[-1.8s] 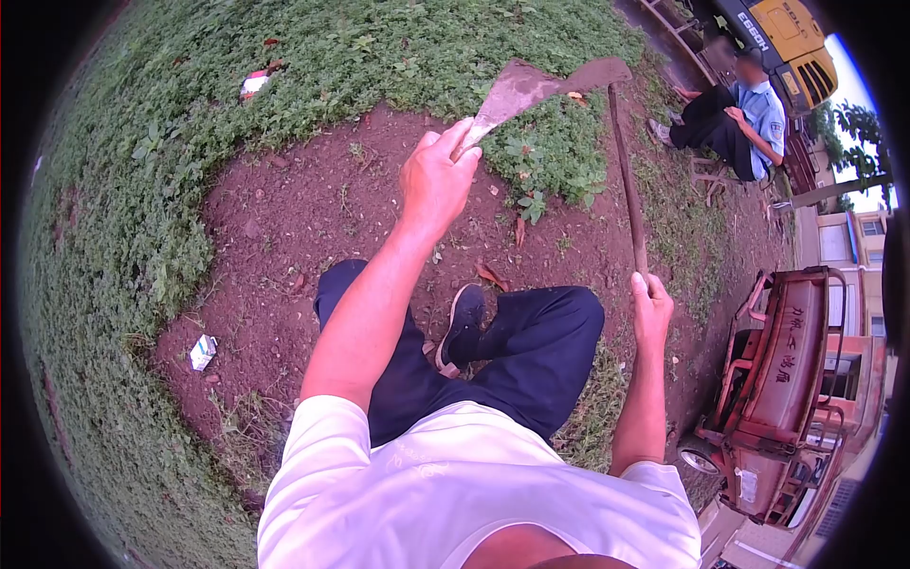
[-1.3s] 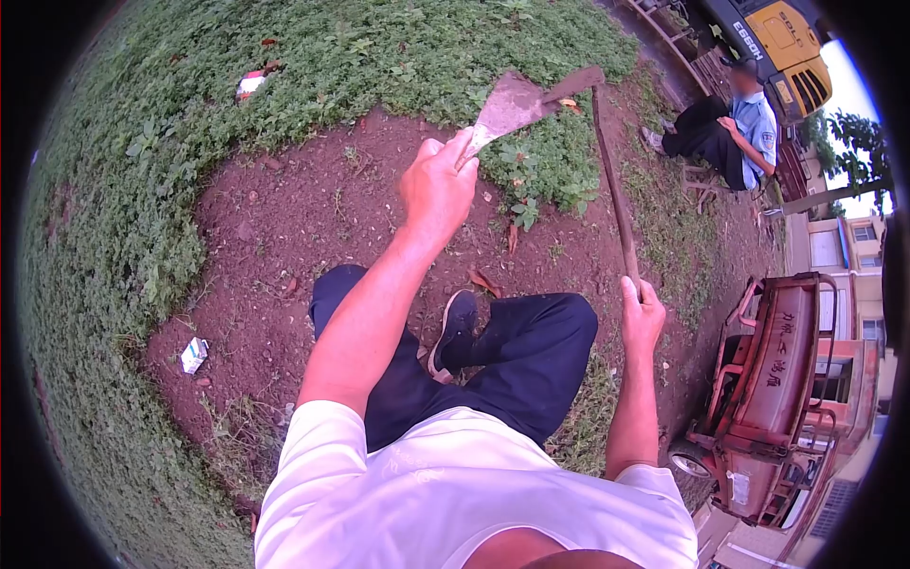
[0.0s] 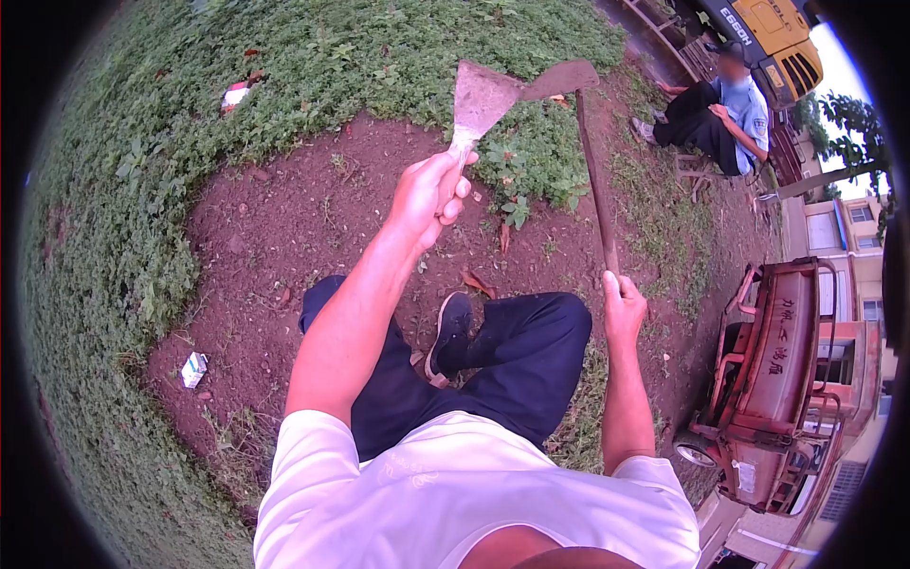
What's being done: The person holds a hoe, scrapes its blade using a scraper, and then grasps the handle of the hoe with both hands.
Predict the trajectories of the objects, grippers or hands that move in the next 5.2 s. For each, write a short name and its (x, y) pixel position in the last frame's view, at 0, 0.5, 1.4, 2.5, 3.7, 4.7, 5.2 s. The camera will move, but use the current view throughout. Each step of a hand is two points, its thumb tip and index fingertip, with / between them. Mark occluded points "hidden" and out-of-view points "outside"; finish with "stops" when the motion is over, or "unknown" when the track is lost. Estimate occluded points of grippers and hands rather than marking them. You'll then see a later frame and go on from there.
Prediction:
long-handled hoe: (607, 235) (604, 232) (599, 231) (594, 226) (605, 245) (603, 247) (597, 252)
metal scraper: (473, 121) (467, 119) (487, 136) (505, 148) (495, 152) (464, 167) (480, 160)
left hand: (451, 153)/(472, 159) (445, 150)/(471, 159) (461, 165)/(486, 174) (482, 178)/(493, 191) (461, 190)/(460, 166) (446, 189)/(444, 168) (448, 191)/(447, 167)

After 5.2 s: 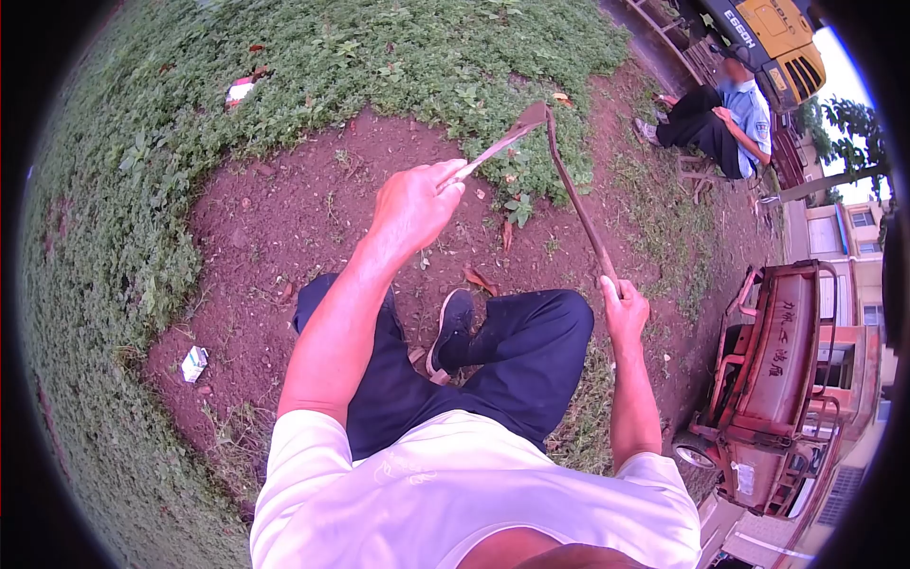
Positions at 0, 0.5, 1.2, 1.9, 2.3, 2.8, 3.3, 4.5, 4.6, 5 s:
long-handled hoe: (600, 249) (639, 227) (589, 211) (579, 242) (561, 241) (550, 240) (546, 240) (668, 131) (677, 148) (604, 233)
metal scraper: (486, 155) (453, 135) (482, 150) (353, 198) (209, 254) (237, 374) (239, 362) hidden hidden hidden
left hand: (454, 185)/(453, 161) (439, 172)/(435, 141) (454, 185)/(452, 155) (406, 173)/(421, 174) (296, 189)/(302, 180) (241, 386)/(245, 390) (240, 375)/(241, 379) (513, 285)/(491, 228) (523, 293)/(503, 247) (525, 286)/(505, 268)
right hand: (603, 281)/(611, 287) (632, 261)/(628, 280) (595, 240)/(600, 260) (576, 262)/(580, 284) (562, 263)/(568, 281) (557, 263)/(572, 272) (549, 259)/(568, 273) (657, 147)/(640, 139) (664, 155)/(649, 150) (615, 212)/(605, 212)

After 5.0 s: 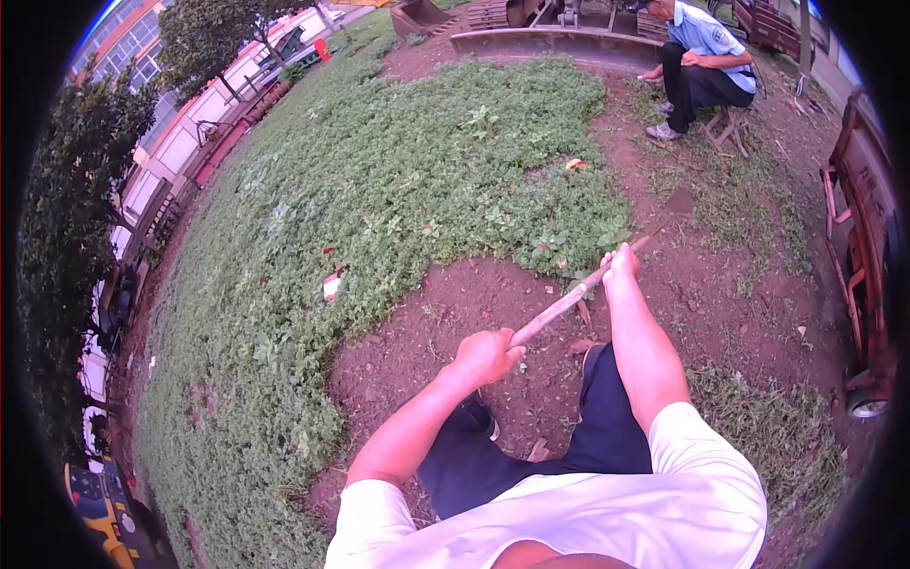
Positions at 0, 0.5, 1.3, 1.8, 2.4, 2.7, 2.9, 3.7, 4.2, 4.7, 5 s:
left hand: (523, 352)/(509, 346) (521, 341)/(516, 337) (515, 344)/(509, 334) (529, 341)/(523, 334) (531, 343)/(524, 331) (531, 343)/(524, 331) (532, 342)/(524, 331) (532, 342)/(525, 332) (531, 343)/(525, 331) (530, 342)/(523, 331) (529, 332)/(519, 322)

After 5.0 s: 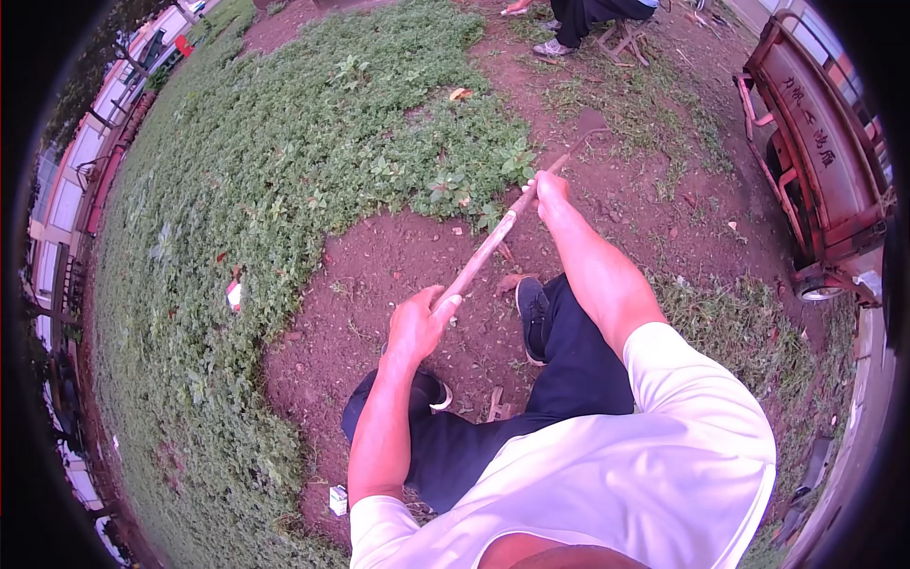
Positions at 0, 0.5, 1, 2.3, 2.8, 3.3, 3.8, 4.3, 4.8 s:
long-handled hoe: (526, 198) (541, 198) (549, 201) (551, 209) (539, 238) (524, 239) (492, 266) (494, 294) (494, 321)
left hand: (455, 301)/(439, 290) (381, 481)/(238, 239) outside (640, 368)/(602, 370) (542, 291)/(518, 270) (518, 274)/(515, 296) (477, 319)/(472, 337) (493, 374)/(494, 389) (489, 420)/(487, 436)
right hand: (537, 175)/(536, 176) (552, 175)/(554, 176) (561, 169)/(563, 170) (549, 175)/(552, 176) (541, 196)/(550, 202) (530, 205)/(537, 208) (492, 243)/(496, 255) (484, 289)/(488, 301) (478, 329)/(480, 340)

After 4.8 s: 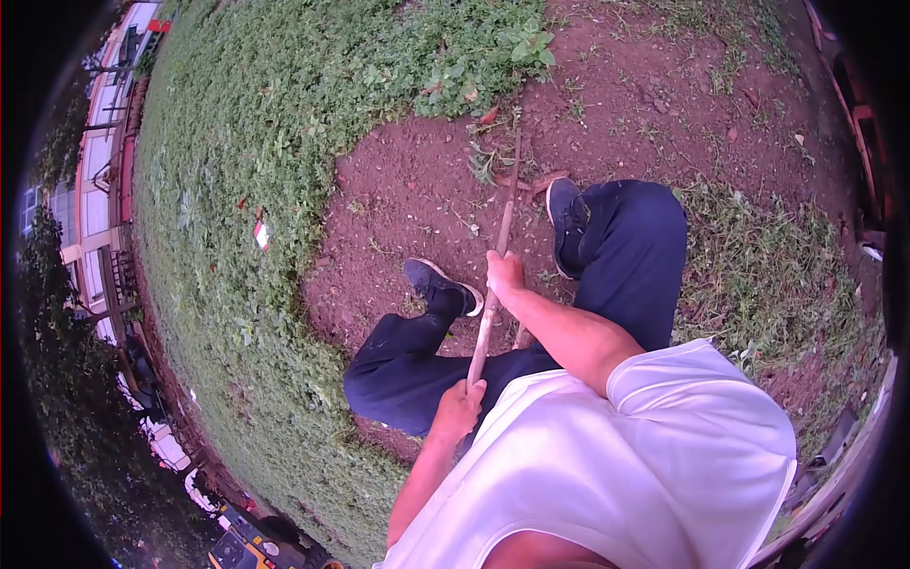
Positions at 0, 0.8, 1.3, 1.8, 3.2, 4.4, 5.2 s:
long-handled hoe: (502, 249) (483, 143) (447, 168) (446, 202) (469, 126) (489, 208) (474, 230)
left hand: (484, 377)/(483, 392) (456, 203)/(458, 225) (410, 252)/(412, 271) (409, 322)/(415, 341) (437, 197)/(439, 217) (480, 341)/(478, 352) (482, 368)/(483, 386)
right hand: (491, 251)/(495, 262) (500, 105)/(492, 124) (460, 148)/(452, 169) (447, 203)/(441, 228) (486, 107)/(477, 128) (489, 200)/(484, 225) (472, 208)/(468, 234)

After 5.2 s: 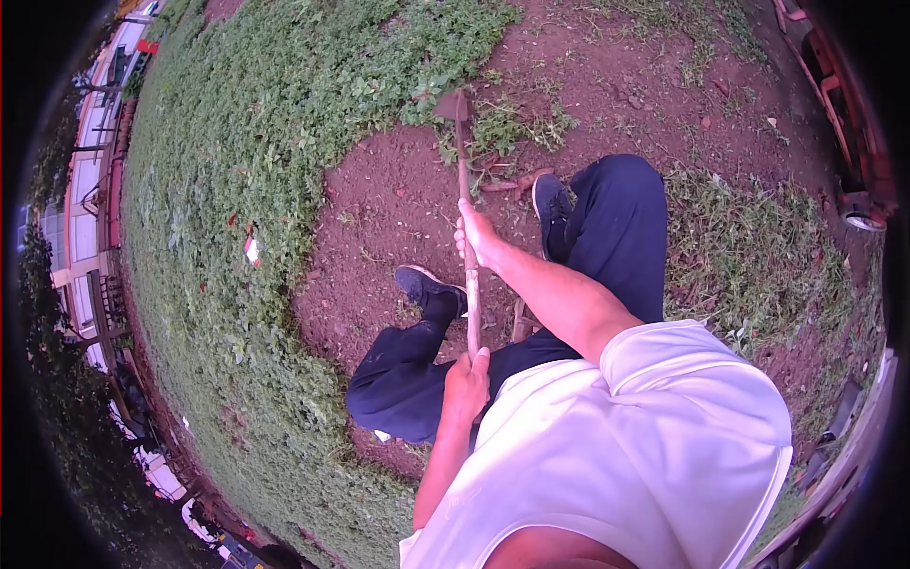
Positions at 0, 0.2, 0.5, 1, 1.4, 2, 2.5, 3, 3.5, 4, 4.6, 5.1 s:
long-handled hoe: (466, 216) (467, 230) (519, 219) (485, 144) (473, 103) (438, 148) (455, 199) (489, 197) (515, 117) (542, 101) (538, 115) (574, 110)
left hand: (483, 350)/(485, 371) (488, 364)/(486, 382) (496, 352)/(493, 369) (468, 263)/(469, 289) (458, 177)/(458, 203) (423, 236)/(428, 259) (469, 322)/(476, 343) (501, 339)/(493, 352) (331, 255)/(354, 256) (346, 243)/(352, 252) stops
right hand: (463, 199)/(461, 224) (464, 219)/(462, 244) (520, 198)/(510, 221) (490, 118)/(485, 138) (484, 75)/(479, 92) (449, 127)/(445, 149) (456, 190)/(457, 215) (482, 173)/(479, 197) (478, 106)/(480, 116) (504, 88)/(508, 101) (502, 105)/(508, 115) (544, 97)/(553, 105)

